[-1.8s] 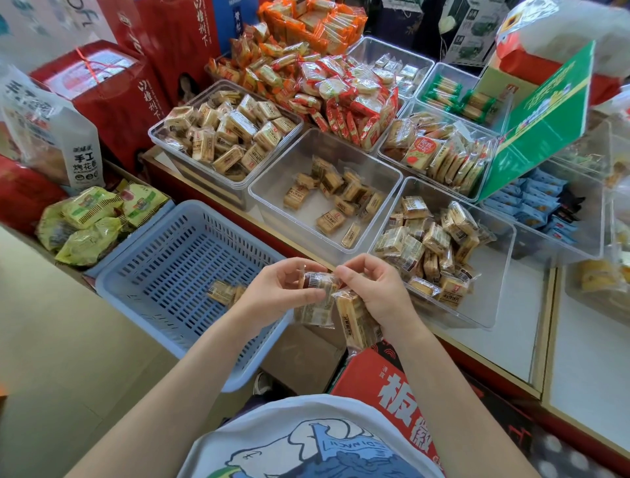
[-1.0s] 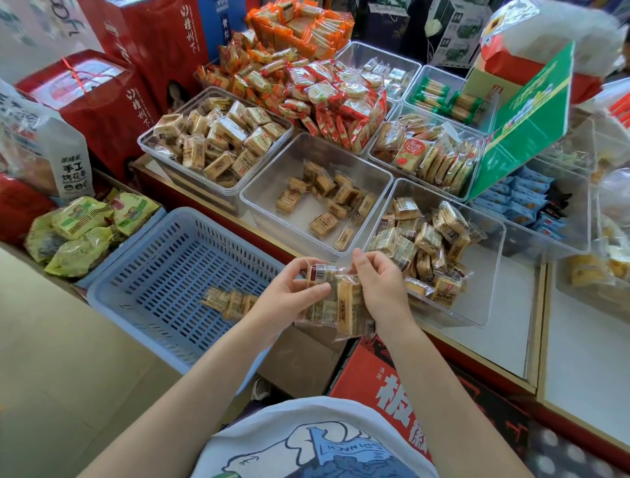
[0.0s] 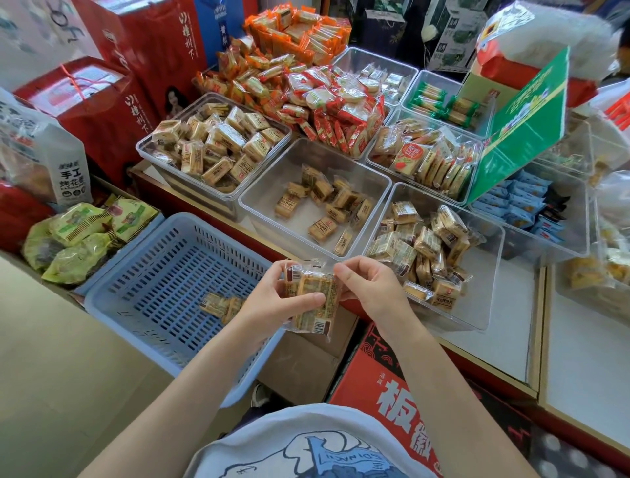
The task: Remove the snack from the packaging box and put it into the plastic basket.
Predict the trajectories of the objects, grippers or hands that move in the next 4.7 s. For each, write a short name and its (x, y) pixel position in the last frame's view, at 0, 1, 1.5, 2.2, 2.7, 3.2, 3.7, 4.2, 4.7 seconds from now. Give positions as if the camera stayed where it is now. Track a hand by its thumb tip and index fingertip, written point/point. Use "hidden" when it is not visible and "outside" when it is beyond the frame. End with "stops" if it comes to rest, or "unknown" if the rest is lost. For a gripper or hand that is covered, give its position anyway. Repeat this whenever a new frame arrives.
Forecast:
clear-wrapped cracker packet: (293, 288) (294, 290) (305, 292) (358, 259) (402, 256) stops
clear-wrapped cracker packet: (316, 300) (300, 273) (313, 267) (381, 260) (451, 262) (471, 263) stops
clear-wrapped cracker packet: (323, 229) (323, 229) (323, 229) (323, 229) (323, 229) (323, 229) (323, 229) (303, 217) (295, 204)
left hand: (324, 301)/(308, 271) (305, 262)/(308, 284) (305, 261)/(308, 271) (368, 248)/(356, 227) (405, 262)/(399, 234) (407, 261)/(399, 234) (290, 201)/(274, 176) (289, 202)/(261, 173) (292, 198)/(258, 172)
right hand: (332, 267)/(330, 275) (309, 284)/(322, 280) (326, 277)/(327, 281) (380, 234)/(381, 243) (457, 243)/(481, 242) (431, 244)/(436, 243) (332, 198)/(335, 201) (293, 220)/(310, 216) (288, 207)/(302, 207)

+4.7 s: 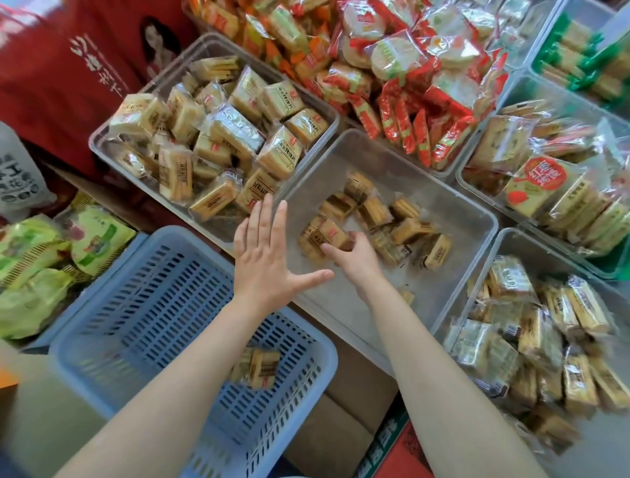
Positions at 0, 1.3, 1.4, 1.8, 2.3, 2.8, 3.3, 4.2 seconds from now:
clear-wrapped cracker packet: (333, 236) (398, 416) outside outside outside outside outside outside
clear-wrapped cracker packet: hidden (380, 448) outside outside outside outside outside outside
left hand: (332, 267)/(278, 200) (425, 474)/(389, 352) outside/(411, 418) outside outside outside outside outside
right hand: (321, 246)/(341, 237) (443, 423)/(422, 386) outside/(451, 445) outside outside outside outside outside

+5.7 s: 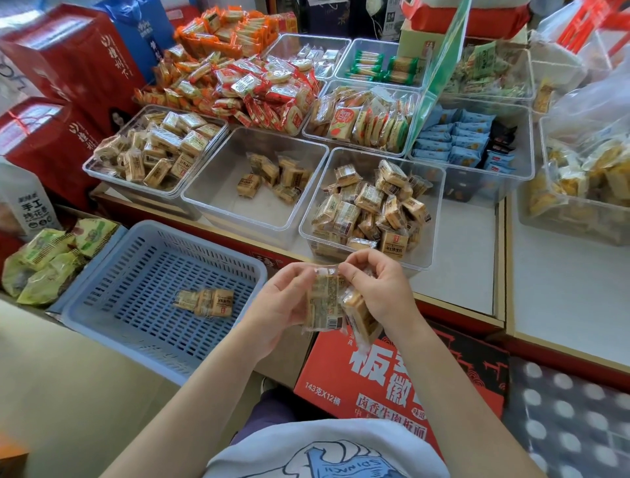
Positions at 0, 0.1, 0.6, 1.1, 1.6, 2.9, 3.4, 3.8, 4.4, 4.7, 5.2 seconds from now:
clear-wrapped cracker packet: (360, 316) (359, 314) (316, 301) (316, 303) (293, 275) (315, 302) (319, 306) (330, 279) (394, 221) (390, 235) (391, 236)
clear-wrapped cracker packet: (324, 299) (324, 301) (293, 290) (295, 293) (281, 292) (296, 299) (302, 294) (308, 273) (344, 206) (346, 212) (346, 212)
left hand: (319, 279)/(324, 277) (328, 296)/(323, 278) (318, 294)/(297, 269) (319, 292)/(303, 275) (286, 264)/(279, 271) (320, 283)/(306, 272) (323, 295)/(311, 271) (327, 256)/(318, 253) (368, 230)/(360, 206) (358, 236)/(344, 195) (357, 235)/(344, 199)
right hand: (341, 263)/(343, 268) (348, 256)/(345, 263) (324, 257)/(318, 273) (330, 261)/(329, 260) (309, 283)/(319, 284) (329, 256)/(336, 272) (329, 258)/(335, 272) (329, 258)/(327, 261) (378, 232)/(393, 211) (371, 234)/(393, 212) (369, 236)/(395, 209)

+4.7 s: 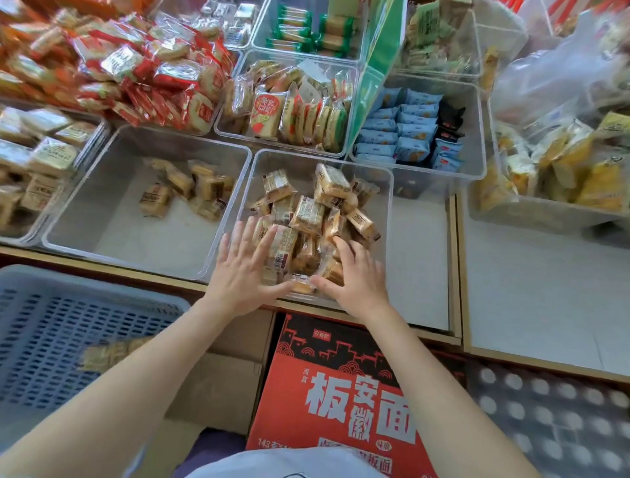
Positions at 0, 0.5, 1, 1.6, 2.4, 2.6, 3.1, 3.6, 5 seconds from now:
clear-wrapped cracker packet: hidden (177, 181) (177, 181) (172, 177) (119, 199) (101, 232) (93, 355) (117, 410) outside
clear-wrapped cracker packet: hidden hidden hidden hidden (128, 224) (108, 268) (109, 404) (164, 424) outside
left hand: (296, 280)/(274, 223) (293, 282)/(274, 228) (144, 228)/(122, 191) (109, 211)/(82, 180) (107, 212)/(97, 184) (96, 246)/(92, 243) (101, 378)/(103, 353) (105, 397)/(114, 381) outside
right hand: (312, 272)/(337, 235) (310, 274)/(339, 232) (175, 208)/(198, 197) (160, 186)/(172, 161) (123, 206)/(122, 192) (104, 245)/(107, 222) (88, 375)/(117, 330) (148, 377)/(142, 391) outside

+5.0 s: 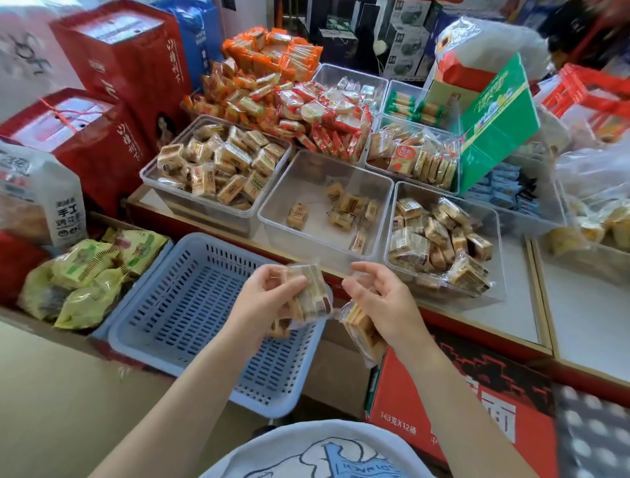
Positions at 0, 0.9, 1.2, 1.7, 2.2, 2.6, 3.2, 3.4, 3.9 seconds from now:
clear-wrapped cracker packet: (307, 293) (316, 294) (324, 299) (323, 311) (318, 287) (307, 272) (324, 283) (312, 282) (329, 295)
clear-wrapped cracker packet: (363, 332) (366, 328) (369, 320) (367, 324) (365, 323) (357, 326) (347, 297) (337, 293) (353, 299)
left hand: (304, 281)/(296, 276) (328, 286)/(321, 267) (332, 286)/(327, 274) (313, 272)/(322, 279) (310, 283)/(303, 266) (304, 263)/(296, 259) (346, 285)/(334, 260) (335, 286)/(322, 260) (349, 303)/(342, 274)
right hand: (342, 282)/(344, 270) (341, 278)/(342, 272) (346, 274)/(348, 278) (341, 278)/(343, 280) (342, 272)/(343, 258) (335, 277)/(338, 280) (351, 245)/(345, 265) (348, 257)/(343, 264) (362, 260)/(362, 260)

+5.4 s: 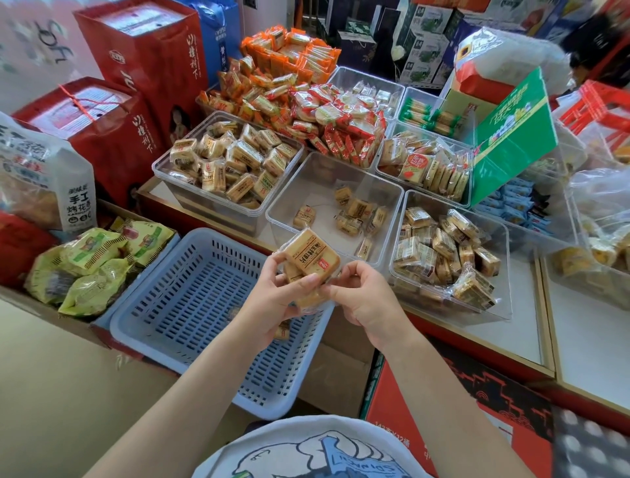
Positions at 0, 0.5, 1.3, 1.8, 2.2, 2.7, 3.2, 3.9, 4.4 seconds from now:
clear-wrapped cracker packet: (301, 284) (311, 277) (378, 263) (403, 250) (395, 260) (395, 260) hidden hidden hidden
clear-wrapped cracker packet: (312, 256) (346, 267) (479, 256) (462, 228) (447, 229) stops
clear-wrapped cracker packet: (304, 216) (304, 216) (304, 216) (304, 216) (304, 216) (304, 216) (304, 216) (317, 203) (324, 211)
left hand: (316, 281)/(300, 253) (350, 283)/(328, 255) (427, 229)/(430, 249) (440, 231)/(424, 214) (434, 250)/(427, 229) (399, 243)/(385, 223) (303, 201)/(285, 183) (308, 193)/(298, 191) (326, 208)/(319, 213)
right hand: (319, 287)/(341, 283) (363, 263)/(368, 258) (483, 242)/(453, 255) (466, 228)/(475, 217) (451, 242)/(452, 223) (432, 226)/(434, 222) (321, 214)/(322, 219) (321, 204)/(315, 205) (356, 207)/(360, 197)

